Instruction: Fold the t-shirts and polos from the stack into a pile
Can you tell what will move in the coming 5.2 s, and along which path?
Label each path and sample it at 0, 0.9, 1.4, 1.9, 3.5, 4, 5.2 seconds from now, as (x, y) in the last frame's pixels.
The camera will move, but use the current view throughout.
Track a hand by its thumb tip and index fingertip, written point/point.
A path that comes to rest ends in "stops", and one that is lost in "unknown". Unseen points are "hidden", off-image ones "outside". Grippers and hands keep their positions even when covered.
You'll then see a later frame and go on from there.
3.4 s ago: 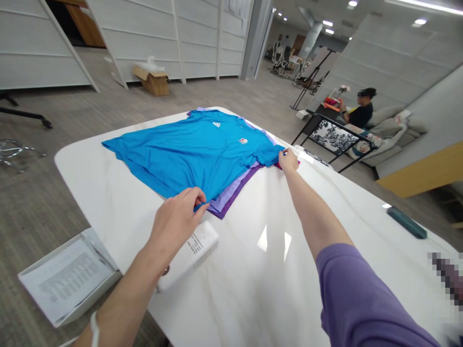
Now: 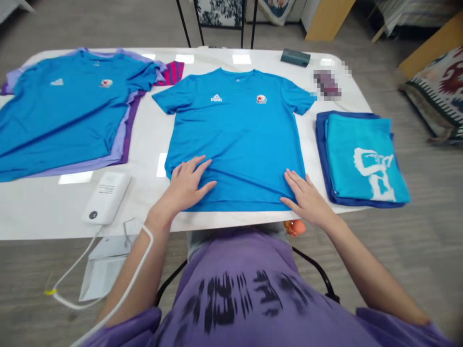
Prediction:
blue t-shirt with chest logos: (235, 140) (232, 148) (235, 150) (233, 158) (249, 161) (259, 161) (254, 151)
left hand: (210, 177)/(208, 158) (161, 214)/(162, 211) (153, 216)/(151, 213) (164, 222)/(156, 221) (220, 230)/(228, 226) (223, 196)/(231, 185) (240, 223)/(237, 200)
right hand: (282, 198)/(284, 171) (322, 211)/(317, 208) (328, 212)/(327, 209) (316, 207)/(319, 193) (264, 79)/(268, 85) (260, 86)/(265, 79) (246, 130)/(251, 131)

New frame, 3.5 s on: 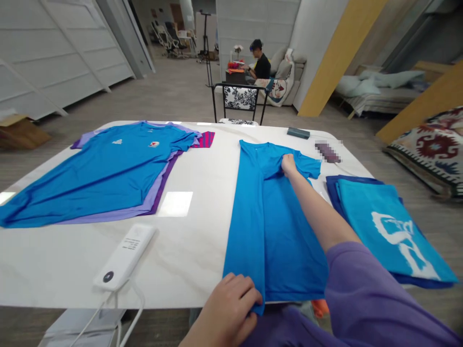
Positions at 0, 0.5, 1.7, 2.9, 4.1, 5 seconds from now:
blue t-shirt with chest logos: (273, 222) (283, 221) (279, 213) (289, 221) (276, 218) (278, 213)
left hand: (248, 311)/(259, 307) (253, 263)/(260, 250) (270, 302)/(265, 268) (285, 313)/(282, 312) (253, 265)/(264, 241) (266, 276)/(263, 237)
right hand: (281, 152)/(283, 155) (277, 156)/(280, 150) (271, 193)/(273, 193) (265, 240)/(258, 226) (263, 147)/(265, 150) (270, 198)/(269, 191)

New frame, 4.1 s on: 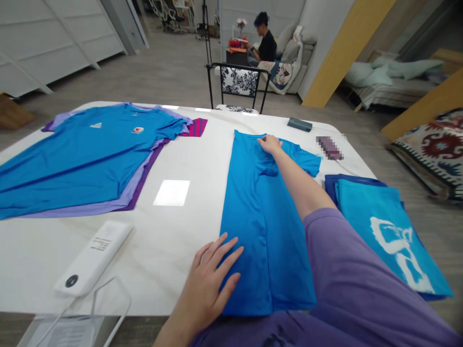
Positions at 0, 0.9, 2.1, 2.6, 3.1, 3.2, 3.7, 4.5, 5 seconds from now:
blue t-shirt with chest logos: (266, 220) (268, 215) (292, 218) (274, 226) (258, 219) (256, 218) (255, 209) (253, 200) (254, 201)
left hand: (234, 273)/(249, 248) (249, 284)/(249, 242) (328, 161)/(324, 158) unknown
right hand: (258, 139)/(261, 142) (260, 198)/(260, 190) (355, 299)/(357, 304) (318, 318)/(304, 308) (303, 216)/(295, 209) (293, 172)/(287, 169) (266, 136)/(266, 136) (268, 131)/(270, 130) (270, 133)/(272, 132)

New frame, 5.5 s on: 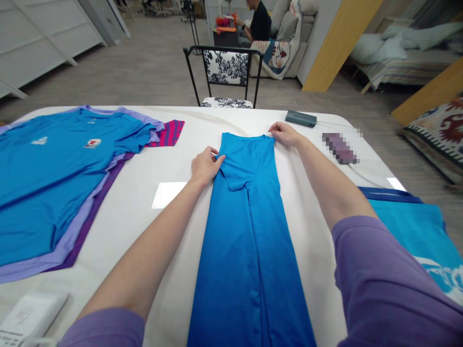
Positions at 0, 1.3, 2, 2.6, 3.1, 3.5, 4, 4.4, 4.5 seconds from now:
blue t-shirt with chest logos: (247, 229) (252, 307) (256, 325) (254, 280) (258, 286) (250, 303) outside (269, 333) (258, 272)
left hand: (223, 156)/(217, 155) outside/(278, 333) unknown
right hand: (269, 131)/(269, 130) outside outside outside outside outside outside outside/(349, 305) (331, 250)/(315, 233)

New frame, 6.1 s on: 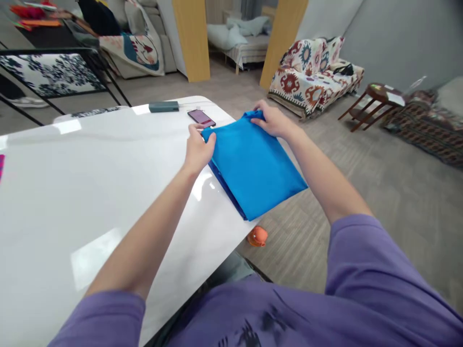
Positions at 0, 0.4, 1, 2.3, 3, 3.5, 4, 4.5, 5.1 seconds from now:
blue t-shirt with chest logos: (253, 164) (249, 173) (251, 166) stops
blue t-shirt with chest logos: outside outside outside outside outside (134, 235) (124, 243) (99, 251) (102, 250)
left hand: (216, 135)/(203, 127) (261, 185)/(248, 161) outside outside (4, 339)/(26, 321) (147, 265)/(145, 245) outside outside outside
right hand: (250, 124)/(254, 110) (246, 157)/(242, 148) (124, 203)/(131, 192) outside (61, 153)/(65, 153) (163, 153)/(167, 142) (147, 183)/(149, 158) (213, 260)/(195, 238) (246, 247)/(244, 244)

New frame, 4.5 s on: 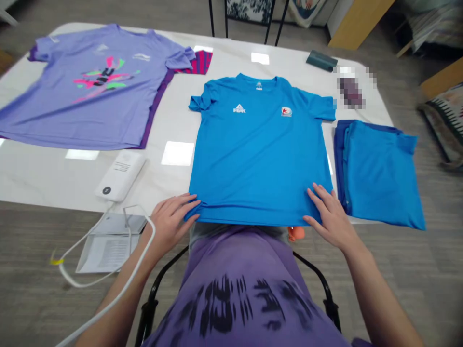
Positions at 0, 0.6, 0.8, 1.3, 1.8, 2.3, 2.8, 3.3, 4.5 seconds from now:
blue t-shirt with chest logos: (260, 149) (259, 154) (257, 155) (251, 151) (247, 142) (244, 153) (234, 142) (260, 148) (194, 153)
left hand: (196, 215)/(203, 203) (181, 227)/(184, 222) (190, 220)/(194, 216) (208, 100)/(198, 93) (197, 92)/(191, 83) (187, 108)/(187, 108) (220, 118)/(218, 103) (235, 139)/(231, 122) (188, 213)/(188, 218)
right hand: (305, 217)/(309, 191) (337, 233)/(332, 229) (325, 226)/(324, 213) (249, 125)/(252, 110) (249, 128)/(253, 113) (195, 93)/(193, 88) (237, 93)/(239, 77) (314, 103)/(329, 97) unknown

